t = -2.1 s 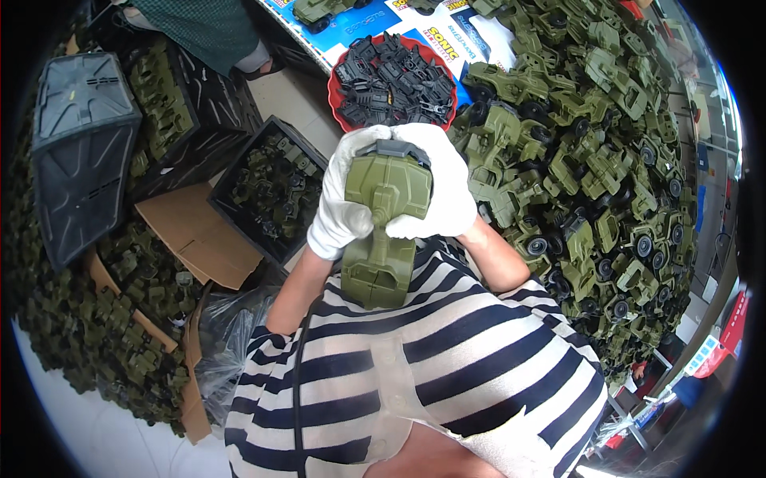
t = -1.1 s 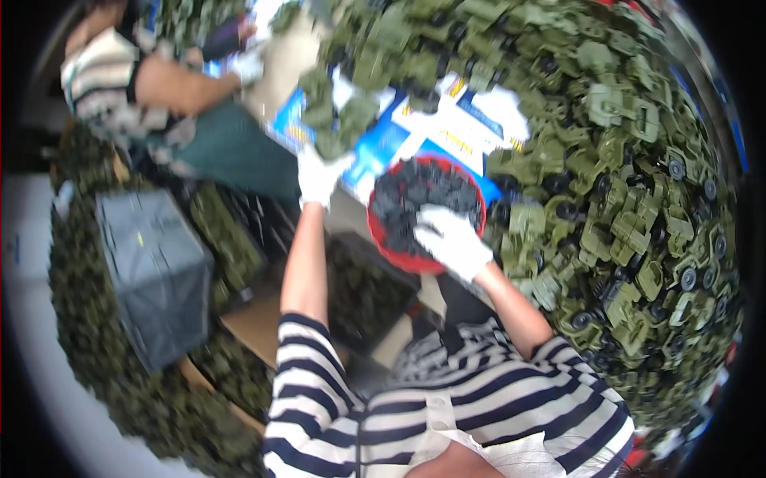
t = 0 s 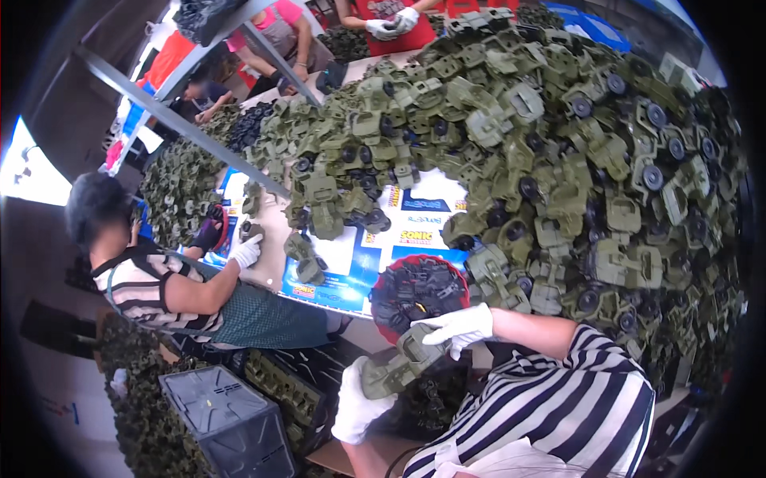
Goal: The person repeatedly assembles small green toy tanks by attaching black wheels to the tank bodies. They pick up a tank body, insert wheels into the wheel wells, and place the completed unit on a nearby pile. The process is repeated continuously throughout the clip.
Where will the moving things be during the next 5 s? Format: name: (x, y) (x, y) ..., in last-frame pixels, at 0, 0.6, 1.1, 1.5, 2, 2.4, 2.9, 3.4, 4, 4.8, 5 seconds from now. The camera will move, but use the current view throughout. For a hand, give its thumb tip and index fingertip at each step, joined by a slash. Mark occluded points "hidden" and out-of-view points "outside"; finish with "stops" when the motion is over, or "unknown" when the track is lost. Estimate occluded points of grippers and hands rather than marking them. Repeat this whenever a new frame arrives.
green toy vehicle: (402, 361) (392, 389) (428, 380) (424, 373) (429, 377) (441, 386) (425, 396) (431, 409) (449, 402) (450, 420) (454, 416)
black plastic bumper piece: hidden hidden hidden hidden (410, 317) (420, 349) (417, 343) (418, 361) (419, 370) (420, 392) (419, 391)
left hand: (394, 394)/(364, 359) (374, 386)/(378, 376) (412, 377)/(414, 366) (413, 364)/(405, 352) (428, 373)/(402, 350) (444, 381)/(425, 352) (423, 393)/(420, 360) (426, 399)/(419, 372) (454, 395)/(416, 378) (419, 403)/(414, 391) (418, 406)/(416, 395)
right hand: (424, 339)/(409, 326) (433, 398)/(417, 365) (447, 278)/(442, 260) (437, 281)/(434, 264) (407, 309)/(402, 306) (420, 344)/(413, 342) (419, 340)/(416, 338) (420, 357)/(419, 359) (416, 359)/(416, 369) (432, 393)/(417, 385) (422, 397)/(414, 390)

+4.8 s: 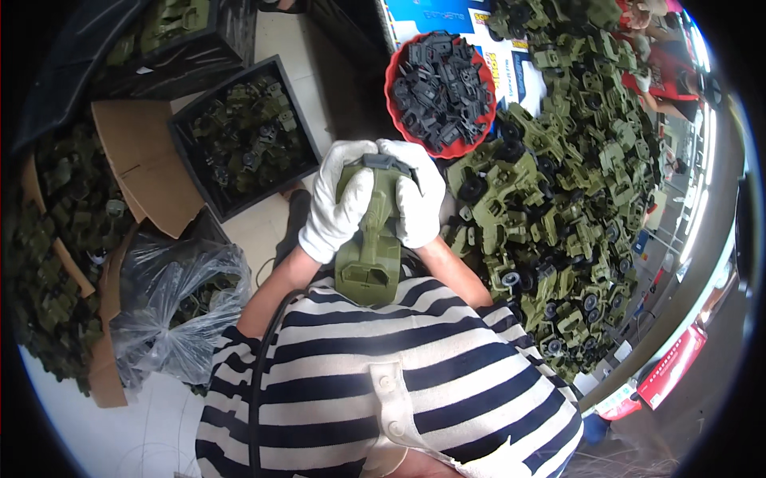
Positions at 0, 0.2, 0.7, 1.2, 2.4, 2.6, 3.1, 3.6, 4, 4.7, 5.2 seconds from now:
green toy vehicle: (372, 233) (353, 225) hidden hidden hidden hidden hidden hidden hidden hidden hidden
green toy vehicle: outside outside outside outside outside outside outside outside outside (385, 152) (384, 164)
black plastic bumper piece: (381, 163) (350, 152) hidden hidden hidden hidden hidden hidden hidden hidden hidden
left hand: (369, 175)/(370, 150) (322, 164)/(329, 149) (230, 113)/(219, 108) (381, 41)/(367, 40) (370, 34)/(361, 40) (359, 38)/(355, 49) (409, 55)/(388, 53) outside outside (418, 165)/(393, 98) (417, 169)/(410, 113)
right hand: (392, 181)/(386, 152) (355, 165)/(352, 145) (472, 137)/(473, 132) (472, 128)/(471, 128) (612, 310)/(625, 303) (627, 332)/(635, 329) (597, 307)/(603, 304) (473, 149)/(474, 133) (471, 154)/(472, 140) (423, 133)/(433, 106) (475, 106)/(475, 100)

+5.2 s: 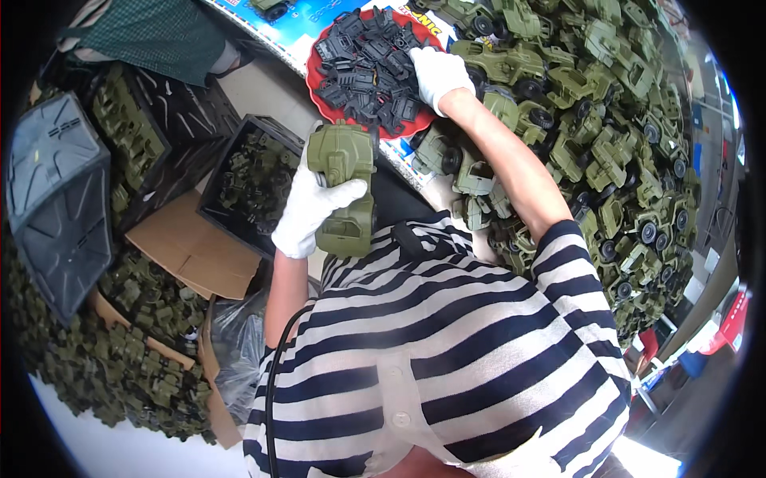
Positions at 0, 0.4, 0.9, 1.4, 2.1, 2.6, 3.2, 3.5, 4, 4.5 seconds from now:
green toy vehicle: (342, 189) (346, 193) (370, 203) (374, 217) (393, 223) (388, 229) (283, 210) (283, 210) (283, 210) hidden
green toy vehicle: (272, 6) (272, 6) (272, 6) (272, 6) (272, 6) (272, 6) (272, 6) (272, 6) outside (302, 144)
black plastic bumper piece: hidden (429, 58) (394, 128) (392, 130) (384, 154) (363, 171) hidden hidden hidden hidden
left hand: (363, 185)/(338, 131) (365, 191)/(341, 134) (390, 221)/(375, 128) (377, 204)/(391, 161) (384, 251)/(365, 139) (366, 211)/(346, 161) (246, 199)/(229, 205) (278, 43)/(250, 16) (266, 19)/(264, 6) (272, 158)/(241, 123)
right hand: (421, 67)/(420, 61) (426, 74)/(436, 58) (403, 127)/(383, 108) (413, 136)/(390, 124) (404, 155)/(385, 136) (371, 201)/(367, 157) (354, 161)/(358, 133) (374, 143)/(373, 127) (373, 123)/(378, 97) (333, 193)/(340, 129)

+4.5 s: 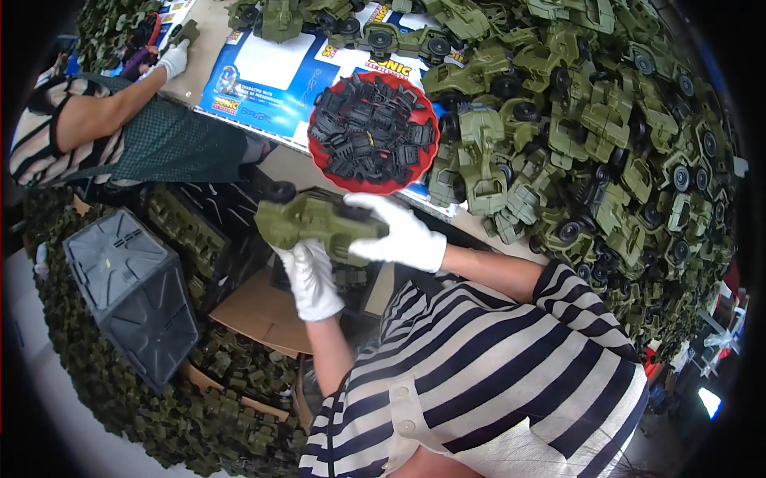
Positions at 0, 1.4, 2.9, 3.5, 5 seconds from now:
green toy vehicle: (318, 225) (368, 253) (383, 266) (387, 286) (409, 262)
black plastic bumper piece: hidden hidden (369, 205) (393, 211) (378, 207)
left hand: (300, 241)/(271, 218) (370, 246)/(347, 215) (392, 271)/(370, 207) (375, 292)/(391, 230) (407, 258)/(352, 203)
right hand: (354, 255)/(347, 201) (407, 82)/(399, 58) (392, 214)/(354, 189) (411, 229)/(375, 197) (392, 200)/(371, 200)

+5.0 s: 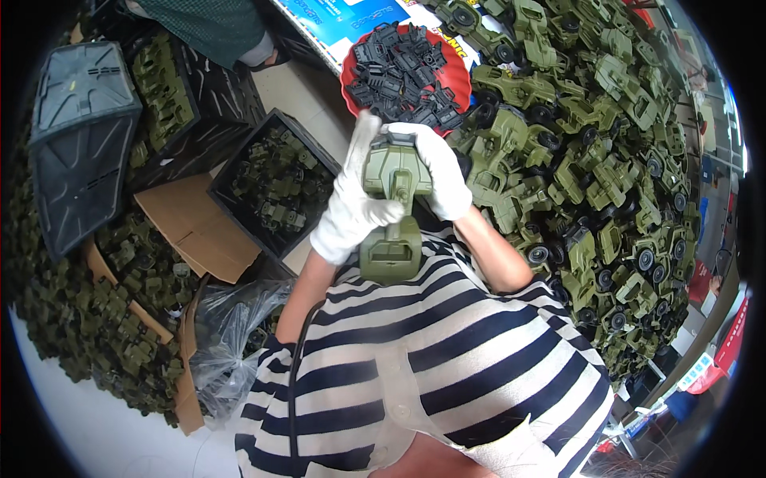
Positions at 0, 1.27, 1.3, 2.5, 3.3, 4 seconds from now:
green toy vehicle: (481, 32) (481, 32) (481, 32) (374, 171) (360, 186) (385, 195)
black plastic bumper piece: hidden hidden hidden hidden (443, 63) (421, 117)
left hand: (406, 198)/(369, 125) (432, 41)/(440, 18) (442, 38)/(457, 13) (387, 181)/(377, 106) (377, 195)/(361, 119) (402, 176)/(413, 140)
right hand: (415, 139)/(391, 131) (409, 98)/(424, 82) (407, 99)/(422, 84) (389, 131)/(377, 100) (448, 68)/(445, 59) (437, 126)/(415, 108)

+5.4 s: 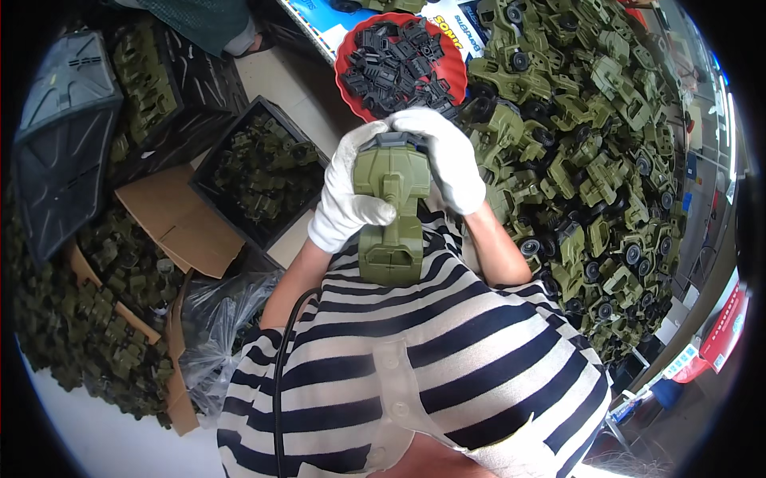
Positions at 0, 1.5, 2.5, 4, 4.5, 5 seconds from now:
green toy vehicle: (381, 4) outside (392, 170) (397, 188) stops
left hand: (393, 216)/(377, 120) (374, 8)/outside (399, 185)/(393, 120) (419, 181)/(412, 138) (420, 175)/(417, 143) (424, 181)/(413, 134)
right hand: (400, 166)/(394, 122) (405, 106)/(408, 98) (435, 106)/(426, 92) (449, 115)/(414, 96) (456, 118)/(417, 99) (446, 125)/(422, 104)

